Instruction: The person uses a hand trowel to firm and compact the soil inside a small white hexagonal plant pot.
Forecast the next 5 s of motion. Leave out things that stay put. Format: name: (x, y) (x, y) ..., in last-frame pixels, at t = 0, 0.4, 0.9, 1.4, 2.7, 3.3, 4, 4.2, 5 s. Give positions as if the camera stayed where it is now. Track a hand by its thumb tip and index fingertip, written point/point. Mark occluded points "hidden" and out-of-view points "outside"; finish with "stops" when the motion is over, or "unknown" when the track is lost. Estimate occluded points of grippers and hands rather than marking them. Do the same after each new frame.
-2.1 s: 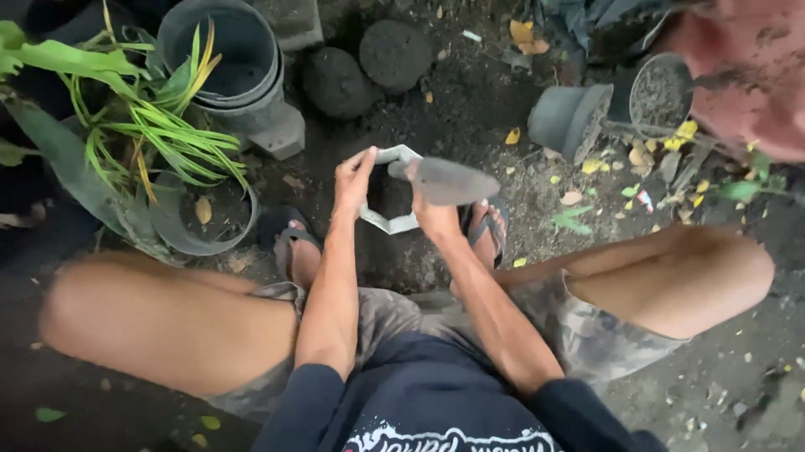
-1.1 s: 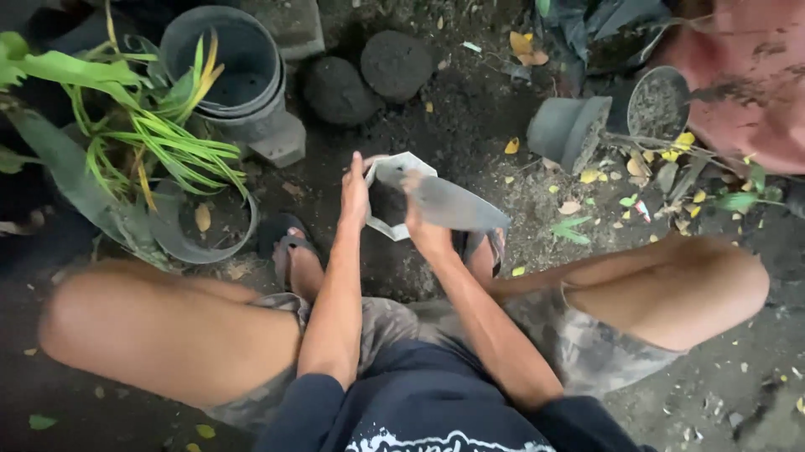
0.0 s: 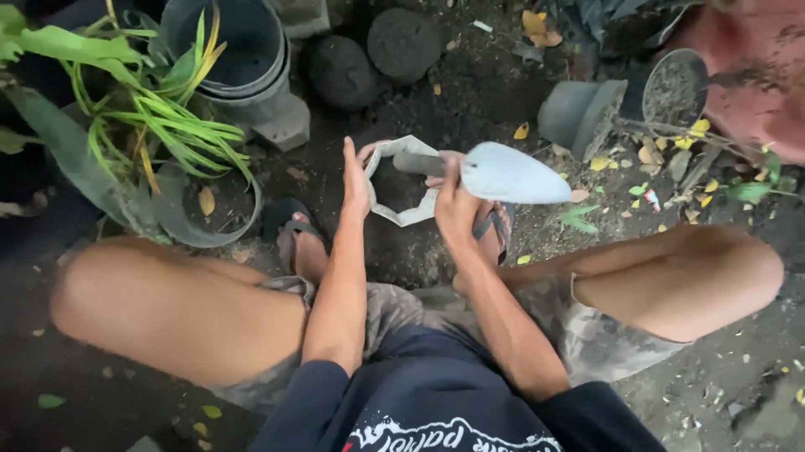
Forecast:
metal hand trowel: (491, 171) (443, 190) (444, 200) (482, 178) (502, 176) (513, 161) (492, 178) (485, 170) (467, 168)
left hand: (345, 135)/(385, 137) (356, 133)/(386, 141) (364, 139)/(389, 150) (390, 148)/(385, 148) (388, 147)/(386, 148) (385, 144)/(381, 143) (391, 148)/(388, 145) stops
right hand: (453, 162)/(445, 149) (408, 193)/(405, 180) (399, 201)/(396, 181) (426, 182)/(425, 165) (446, 171)/(443, 161) (462, 168)/(463, 155) (449, 181)/(446, 172) (441, 167)/(441, 163) (431, 170)/(424, 164)

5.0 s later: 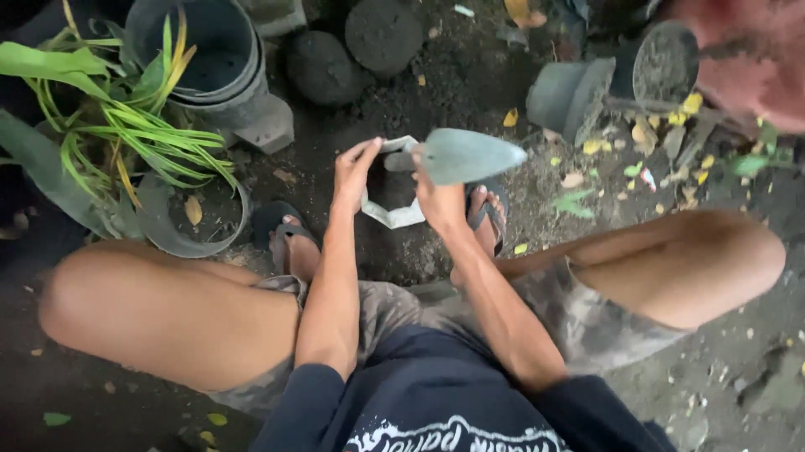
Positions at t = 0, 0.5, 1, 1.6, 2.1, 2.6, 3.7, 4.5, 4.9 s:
metal hand trowel: (458, 157) (455, 169) (481, 156) (495, 122) (454, 149) (451, 151) (469, 166) (499, 146) (465, 175)
left hand: (381, 141)/(380, 141) (393, 141)/(391, 140) (376, 137)/(375, 137) (354, 135)/(355, 135) (366, 131)/(369, 131) (361, 133)/(363, 131) (368, 137)/(370, 135) stops
right hand: (421, 160)/(413, 154) (414, 172)/(417, 166) (424, 167)/(431, 151) (434, 136)/(421, 125) (423, 163)/(418, 169) (414, 167)/(406, 157) (434, 182)/(436, 179) (447, 151)/(436, 137) (448, 187)/(450, 182)

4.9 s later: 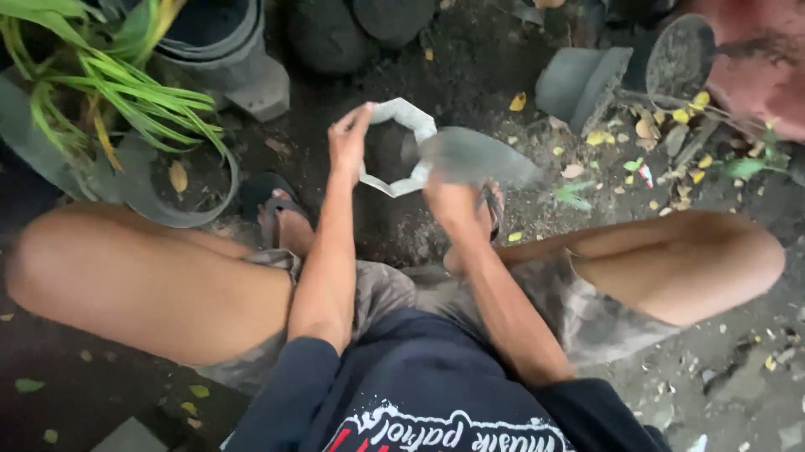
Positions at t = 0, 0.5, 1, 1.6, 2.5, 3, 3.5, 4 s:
metal hand trowel: (468, 156) (506, 136) (469, 153) (507, 144) (462, 151) (457, 156) (531, 118) (466, 145)
right hand: (450, 167)/(452, 162) (452, 156)/(444, 135) (438, 165)/(438, 165) (434, 145)/(434, 135) (419, 152)/(407, 143) (425, 151)/(424, 135) (462, 124)/(453, 115) (440, 148)/(441, 145)

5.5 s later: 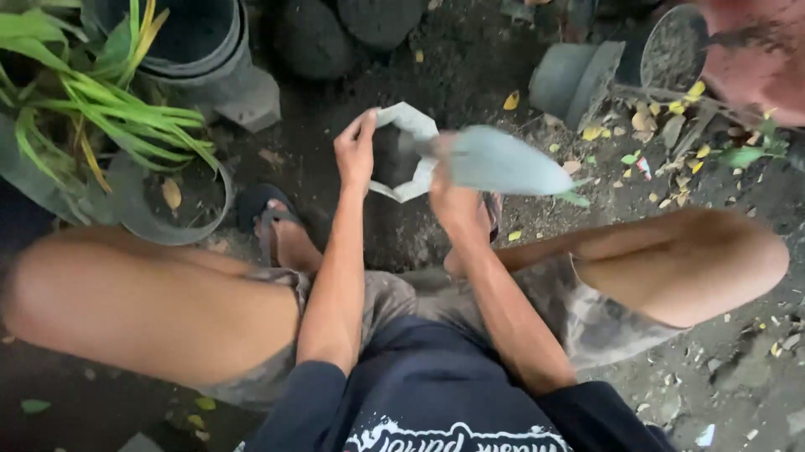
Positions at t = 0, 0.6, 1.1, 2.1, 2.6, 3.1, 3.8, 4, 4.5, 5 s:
metal hand trowel: (488, 158) (502, 170) (458, 156) (431, 175) (462, 178) (451, 165) (489, 148) (466, 137) (435, 149) (493, 129)
right hand: (445, 149)/(432, 159) (443, 159)/(439, 140) (419, 168)/(418, 157) (394, 173)/(396, 161) (413, 171)/(405, 160) (411, 170)/(406, 155) (435, 136)/(427, 121) (421, 139)/(418, 126) (412, 154)/(410, 136) (434, 143)/(436, 127)

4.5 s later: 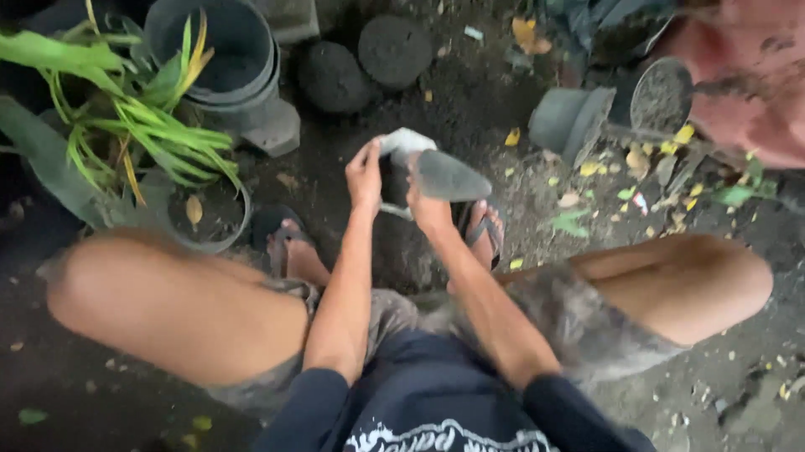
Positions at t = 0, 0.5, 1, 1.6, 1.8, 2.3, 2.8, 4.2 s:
metal hand trowel: (441, 173) (496, 155) (480, 158) (513, 136) (469, 138) (473, 165) (479, 163) (488, 170)
right hand: (420, 177)/(417, 161) (441, 167)/(443, 153) (440, 162)/(441, 152) (454, 159)/(451, 152) (435, 161)/(440, 162) (442, 175)/(444, 162) (442, 158)/(446, 161) (442, 178)/(435, 176)

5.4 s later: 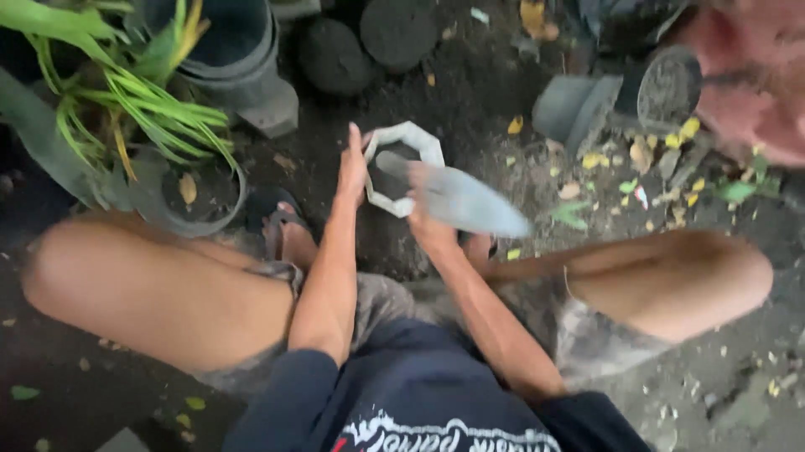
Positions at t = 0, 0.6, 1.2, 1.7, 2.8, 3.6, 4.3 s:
metal hand trowel: (455, 196) (477, 177) (478, 170) (476, 161) (457, 170) (457, 177) (504, 178)
left hand: (354, 129)/(372, 137) (345, 127)/(373, 132) (345, 129)/(367, 131) (355, 130)/(368, 136) (366, 134)/(375, 139) (371, 123)/(375, 126) (365, 128)/(368, 131)
right hand: (420, 189)/(418, 168) (430, 165)/(422, 150) (432, 162)/(424, 151) (434, 163)/(432, 155) (429, 176)/(425, 162) (425, 186)/(424, 168) (452, 175)/(446, 172)

